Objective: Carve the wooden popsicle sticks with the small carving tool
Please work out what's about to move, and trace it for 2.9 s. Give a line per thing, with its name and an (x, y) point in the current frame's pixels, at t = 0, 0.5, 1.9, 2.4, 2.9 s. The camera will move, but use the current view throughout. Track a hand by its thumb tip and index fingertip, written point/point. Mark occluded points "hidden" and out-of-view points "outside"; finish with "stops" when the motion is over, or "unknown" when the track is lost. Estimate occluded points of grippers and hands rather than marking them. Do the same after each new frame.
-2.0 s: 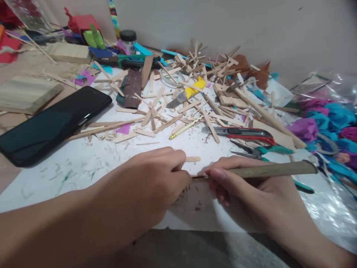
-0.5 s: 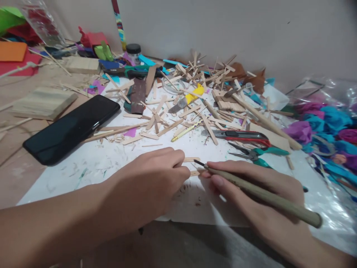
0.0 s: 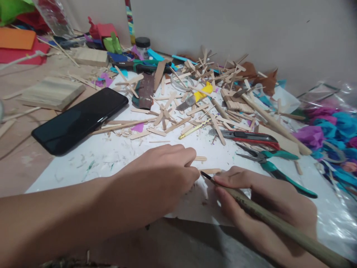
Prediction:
small carving tool with olive wooden handle: (268, 217) (258, 224) (269, 186) (255, 177) (256, 172)
left hand: (182, 181)/(180, 191) (176, 183)/(180, 190) (69, 130)/(82, 108) (183, 205)/(160, 203) (203, 210)/(177, 192)
right hand: (218, 186)/(220, 190) (216, 188)/(219, 203) (234, 167)/(229, 179) (228, 162)/(223, 176) (229, 161)/(224, 176)

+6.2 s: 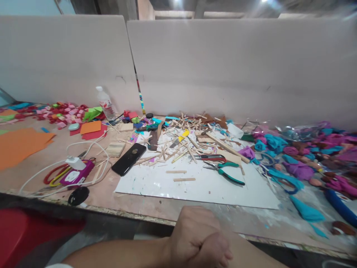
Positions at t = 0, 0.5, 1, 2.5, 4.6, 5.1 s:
left hand: (224, 239)/(220, 267) (155, 205)/(147, 230) (156, 201)/(165, 215) (172, 175)/(174, 180) (171, 177)/(172, 182) (170, 177)/(171, 182)

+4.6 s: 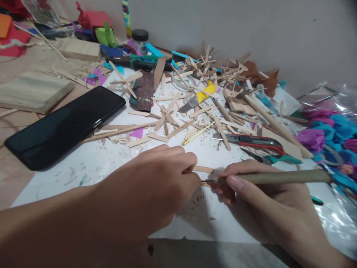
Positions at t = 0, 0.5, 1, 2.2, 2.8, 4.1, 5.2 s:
left hand: (181, 181)/(182, 195) (178, 181)/(181, 194) (175, 182)/(182, 199) (174, 184)/(181, 200) (172, 186)/(180, 202) (170, 188)/(180, 201) (170, 185)/(177, 198)
right hand: (225, 175)/(220, 176) (224, 177)/(221, 178) (221, 174)/(222, 183) (224, 172)/(225, 183) (220, 171)/(225, 183) (220, 175)/(222, 185) (219, 175)/(222, 186)

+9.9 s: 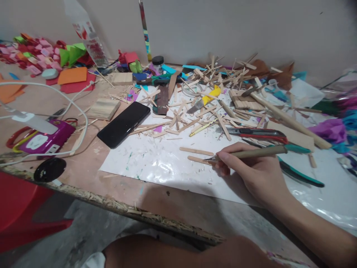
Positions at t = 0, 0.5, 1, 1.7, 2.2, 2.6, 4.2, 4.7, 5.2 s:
small carving tool with olive wooden handle: (247, 154) (245, 154) (254, 154) (250, 150) (247, 153) (245, 153) (245, 153) (237, 146) (235, 145)
right hand: (217, 152)/(219, 160) (217, 152)/(219, 160) (222, 148)/(221, 149) (220, 151)/(221, 160) (216, 155)/(215, 162) (215, 157)/(213, 160) (210, 158)/(211, 161) (216, 153)/(215, 157) (215, 154)/(215, 160)

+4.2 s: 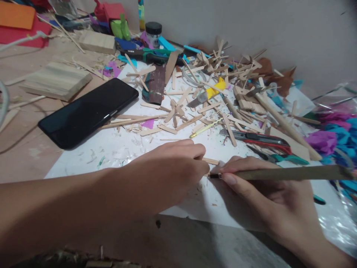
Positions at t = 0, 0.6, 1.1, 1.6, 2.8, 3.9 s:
small carving tool with olive wooden handle: (280, 174) (264, 161) (263, 161) (265, 167) (299, 172) (287, 162)
left hand: (190, 175)/(189, 186) (179, 173)/(188, 184) (179, 172)/(186, 183) (186, 172)/(185, 182) (199, 173)/(200, 178) (201, 172)/(199, 179)
right hand: (221, 173)/(221, 176) (230, 167)/(226, 171) (230, 169)/(226, 175) (230, 168)/(225, 171) (283, 171)/(250, 168) (269, 162)/(252, 160)

